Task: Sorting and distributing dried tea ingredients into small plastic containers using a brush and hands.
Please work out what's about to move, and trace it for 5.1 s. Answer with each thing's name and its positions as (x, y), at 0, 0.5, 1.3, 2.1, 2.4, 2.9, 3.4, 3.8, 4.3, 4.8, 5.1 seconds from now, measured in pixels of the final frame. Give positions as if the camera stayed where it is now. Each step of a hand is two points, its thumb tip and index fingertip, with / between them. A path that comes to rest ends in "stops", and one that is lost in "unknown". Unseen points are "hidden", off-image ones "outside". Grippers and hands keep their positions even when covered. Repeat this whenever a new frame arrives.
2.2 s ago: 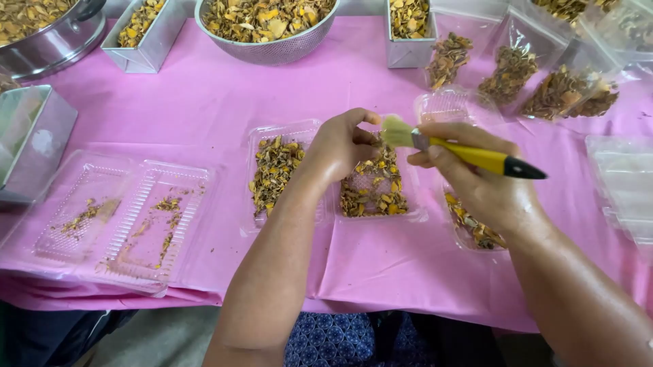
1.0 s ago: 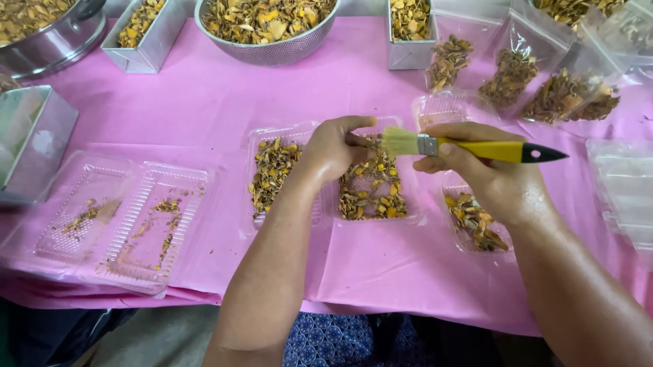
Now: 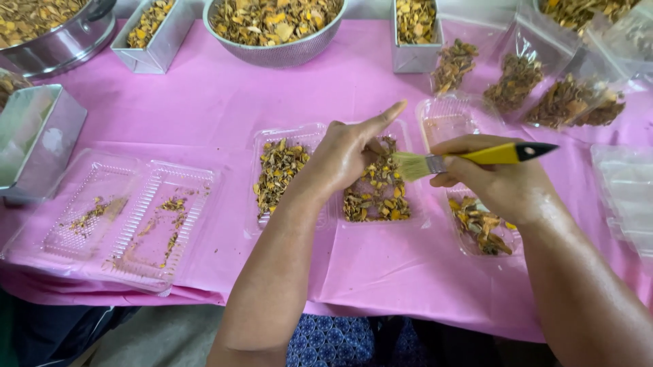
yellow-handled paintbrush: (473, 158) (471, 160) (582, 102) (546, 112) (523, 128) (514, 132) (510, 125) (486, 146) (448, 167) (482, 154) (494, 142)
left hand: (360, 157)/(399, 104) (360, 157)/(404, 101) (472, 220)/(471, 226) (374, 199)/(391, 208) (375, 184)/(389, 186) (363, 166)/(386, 168) (372, 184)/(369, 201) (367, 187)/(389, 191) (378, 158)/(376, 127) (388, 149)/(383, 122) (389, 148)/(395, 121)
right hand: (447, 160)/(434, 152) (440, 158)/(429, 147) (550, 93)/(540, 83) (518, 105)/(504, 95) (488, 122)/(479, 111) (482, 127)/(471, 118) (474, 123)/(462, 113) (454, 142)/(443, 129) (419, 171)/(409, 159) (448, 156)/(439, 142) (464, 144)/(449, 135)

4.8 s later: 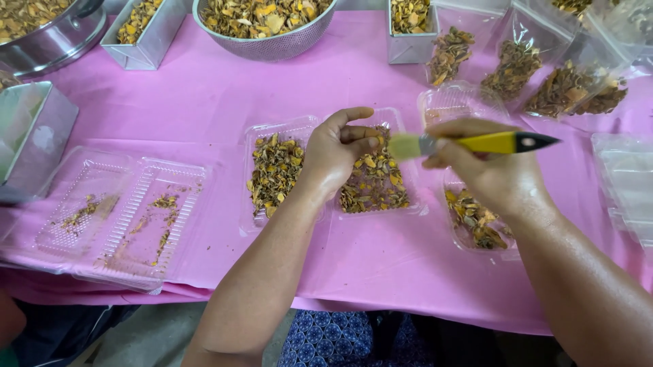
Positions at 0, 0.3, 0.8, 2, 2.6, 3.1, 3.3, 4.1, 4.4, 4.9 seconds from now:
yellow-handled paintbrush: (471, 144) (484, 131) (467, 133) (549, 83) (538, 86) (534, 96) (508, 112) (457, 153) (447, 164) (465, 145)
left hand: (377, 141)/(372, 114) (378, 140)/(383, 112) (367, 136)/(373, 111) (409, 189)/(447, 183) (344, 205)/(374, 202) (373, 170)/(367, 177) (368, 160)/(366, 164) (372, 148)/(375, 155) (370, 147)/(373, 147) (379, 136)/(381, 139)
right hand: (437, 146)/(428, 132) (453, 134)/(438, 125) (431, 137)/(421, 123) (519, 76)/(510, 71) (508, 83)/(498, 75) (498, 92)/(489, 82) (474, 110)/(462, 100) (423, 154)/(410, 140) (415, 157)/(405, 142) (429, 143)/(423, 135)

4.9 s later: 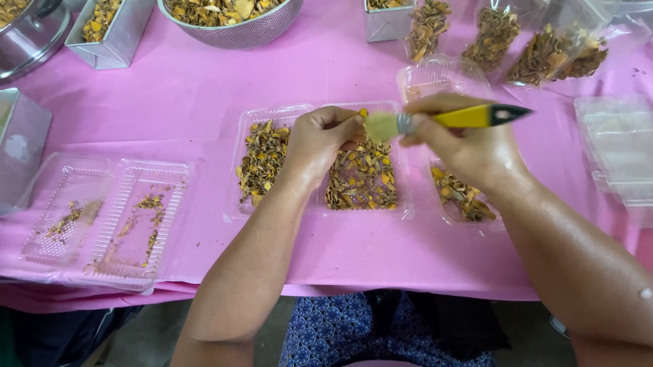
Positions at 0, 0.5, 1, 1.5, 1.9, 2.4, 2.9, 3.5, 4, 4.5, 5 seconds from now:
yellow-handled paintbrush: (447, 119) (449, 119) (484, 91) (454, 113) (545, 48) (516, 57) (514, 67) (509, 73) (502, 77) (500, 80) (443, 115)
thin dried tea slice: (362, 114) (369, 115) (375, 115) (365, 116) (440, 148) hidden hidden hidden hidden hidden hidden
left hand: (361, 118)/(364, 120) (366, 119)/(366, 122) (367, 123)/(370, 114) (359, 118)/(363, 119) (433, 152)/(445, 144) (364, 148)/(366, 156) (362, 155)/(384, 153) (375, 155)/(389, 148) (352, 145)/(365, 134) (335, 147)/(347, 161) (365, 131)/(360, 102)
right hand: (411, 120)/(405, 113) (416, 121)/(403, 110) (450, 95)/(439, 90) (423, 120)/(409, 115) (511, 45)/(497, 39) (490, 55)/(478, 48) (479, 63)/(467, 57) (473, 69)/(462, 64) (465, 75)/(452, 68) (462, 78)/(451, 71) (412, 117)/(403, 102)

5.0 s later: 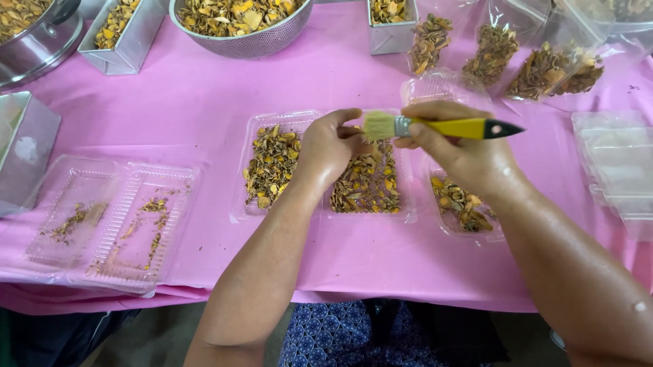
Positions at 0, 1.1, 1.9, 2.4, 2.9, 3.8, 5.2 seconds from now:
yellow-handled paintbrush: (443, 127) (463, 113) (453, 114) (460, 111) (425, 132) (441, 130) (509, 75)
long yellow dried tea slice: hidden hidden (373, 126) (391, 122) (384, 121) (373, 119) hidden
left hand: (367, 141)/(362, 113) (360, 141)/(362, 111) (370, 130)/(342, 75) (379, 135)/(361, 70) (381, 136)/(404, 105) (366, 118)/(372, 119) (337, 159)/(349, 165)
right hand: (412, 129)/(405, 114) (431, 111)/(421, 102) (427, 114)/(422, 95) (435, 112)/(426, 108) (406, 137)/(395, 134) (411, 131)/(408, 124) (485, 62)/(479, 62)

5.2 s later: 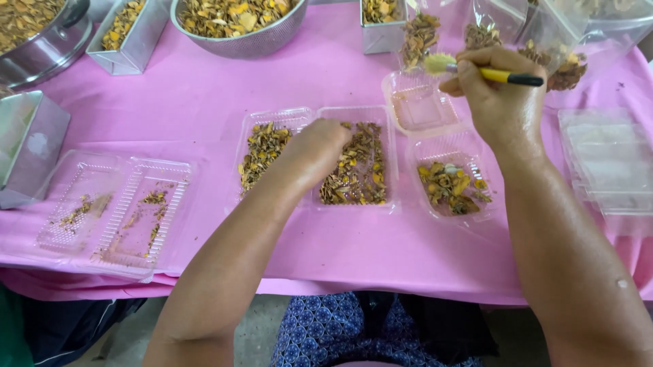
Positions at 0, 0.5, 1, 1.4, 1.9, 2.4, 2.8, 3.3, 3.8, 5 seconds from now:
yellow-handled paintbrush: (484, 72) (475, 78) (461, 92) (456, 99) (443, 103) (426, 116) (433, 111) (438, 108) (437, 116) (400, 129)
left hand: (326, 155)/(338, 160) (351, 138)/(356, 157) (349, 140)/(366, 134) (346, 159)/(369, 159) (344, 139)/(356, 135) (349, 123)/(355, 115) (351, 121)/(354, 114) (353, 126)/(359, 117) (352, 126)/(357, 120) (371, 138)/(375, 121)
right hand: (461, 60)/(456, 60) (450, 67)/(445, 66) (433, 85)/(429, 81) (425, 89)/(420, 87) (415, 92)/(405, 103) (406, 111)/(397, 116) (413, 105)/(400, 111) (414, 101)/(402, 97) (413, 115)/(404, 113) (377, 141)/(373, 119)

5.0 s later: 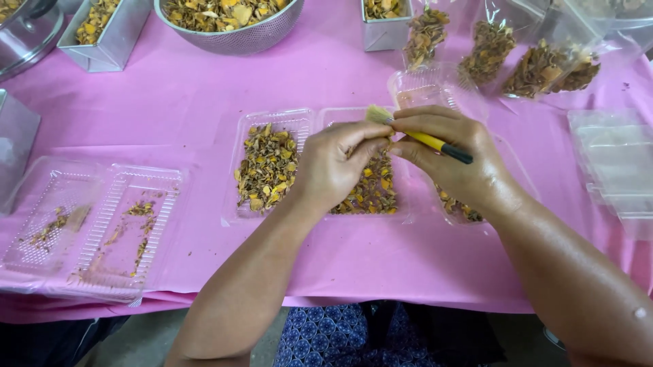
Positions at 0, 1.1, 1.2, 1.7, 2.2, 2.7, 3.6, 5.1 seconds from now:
yellow-handled paintbrush: (420, 137) (407, 145) (406, 144) (455, 129) (473, 98) (509, 67) (491, 76) (489, 81)
small yellow dried tea slice: hidden (386, 142) (386, 141) (370, 131) (356, 123) hidden hidden hidden
left hand: (385, 145)/(390, 127) (388, 144)/(389, 127) (385, 145)/(385, 127) (366, 135)/(363, 110) (350, 128)/(348, 103) (458, 183)/(456, 186) (325, 170)/(336, 183) (321, 200)/(337, 196)
right hand: (394, 150)/(390, 125) (400, 139)/(387, 135) (397, 139)/(387, 135) (424, 128)/(412, 118) (442, 95)/(439, 91) (489, 58)/(483, 58) (473, 70)/(468, 69) (468, 74)/(462, 71)

